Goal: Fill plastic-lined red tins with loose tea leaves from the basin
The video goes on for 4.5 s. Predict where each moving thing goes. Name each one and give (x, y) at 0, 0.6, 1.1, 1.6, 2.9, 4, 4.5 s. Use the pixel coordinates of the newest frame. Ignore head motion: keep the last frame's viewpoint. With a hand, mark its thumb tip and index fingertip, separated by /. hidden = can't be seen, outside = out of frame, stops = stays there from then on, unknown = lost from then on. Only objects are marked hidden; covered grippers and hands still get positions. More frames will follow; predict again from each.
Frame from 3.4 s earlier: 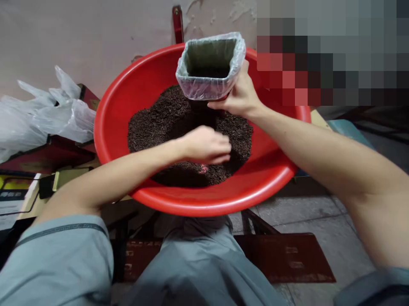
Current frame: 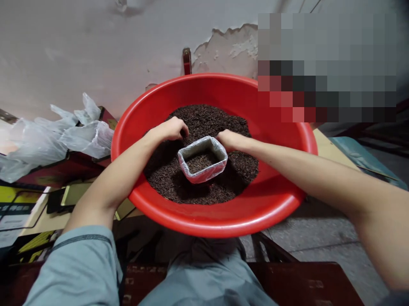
left hand: (181, 137)/(187, 136) (197, 153)/(206, 155) (186, 139)/(188, 122) (183, 144)/(185, 144) (194, 144)/(200, 143) (181, 135)/(189, 131) (203, 148)/(211, 136)
right hand: (218, 149)/(215, 149) (209, 134)/(207, 125) (211, 131)/(209, 127) (225, 168)/(218, 164) (206, 141)/(206, 133) (215, 133)/(212, 127) (207, 138)/(207, 135)

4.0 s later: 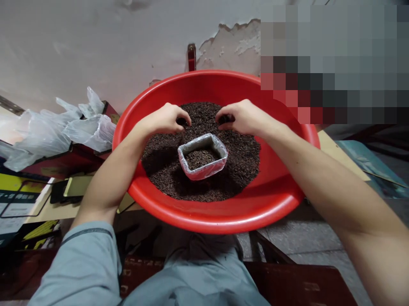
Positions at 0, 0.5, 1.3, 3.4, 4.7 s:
left hand: (182, 131)/(190, 128) (203, 145)/(211, 133) (172, 157)/(182, 149) (179, 160)/(180, 146) (196, 146)/(204, 141)
right hand: (217, 130)/(213, 124) (208, 135)/(207, 132) unknown

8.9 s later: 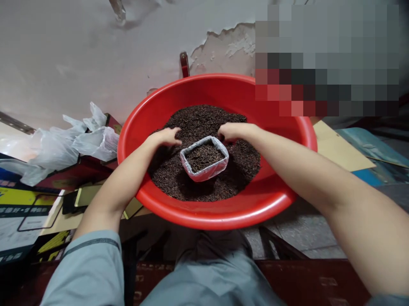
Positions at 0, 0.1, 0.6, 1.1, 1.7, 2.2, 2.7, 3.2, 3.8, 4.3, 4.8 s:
left hand: (181, 143)/(179, 131) (179, 154)/(177, 142) (184, 147)/(186, 139) (184, 135)/(183, 125) (186, 142)/(191, 138) (174, 159)/(175, 149) (178, 146)/(183, 144) (196, 159)/(202, 162) (183, 145)/(184, 145) (198, 184)/(188, 145) (189, 175)/(196, 144)
right hand: (220, 147)/(220, 145) (216, 141)/(215, 138) (219, 135)/(216, 129) (223, 144)/(222, 142) (220, 141)/(218, 137) (223, 141)/(220, 140) (221, 139)/(217, 134) (224, 151)/(223, 153) (203, 182)/(183, 162) (210, 184)/(192, 163) (212, 182)/(200, 156)

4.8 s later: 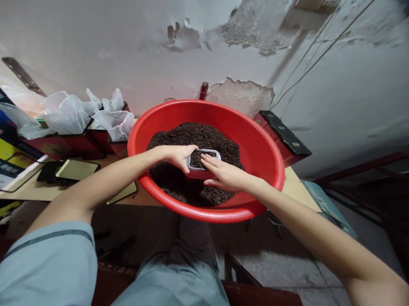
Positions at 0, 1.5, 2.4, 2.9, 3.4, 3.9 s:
left hand: (186, 175)/(198, 152) (171, 163)/(175, 151) (181, 153)/(184, 152) (188, 146)/(193, 139) (169, 157)/(172, 157) (195, 140)/(198, 134)
right hand: (203, 186)/(199, 162) (204, 183)/(198, 157) (202, 181)/(194, 158) (204, 182)/(195, 159) (207, 183)/(200, 154) (208, 179)/(207, 146)

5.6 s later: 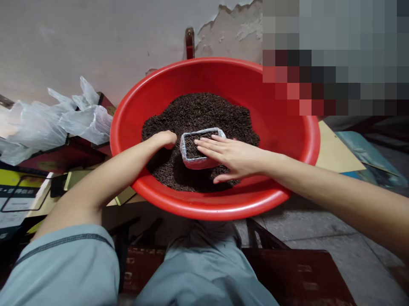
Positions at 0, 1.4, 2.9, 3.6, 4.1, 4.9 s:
translucent plastic liner bag: (201, 146) (201, 146) (206, 144) (205, 139) (205, 142) (210, 146)
right hand: (213, 177)/(194, 144) (212, 171)/(195, 142) (223, 131)/(226, 122) (224, 132)/(222, 123) (232, 139)/(222, 136) (251, 134)/(234, 128)

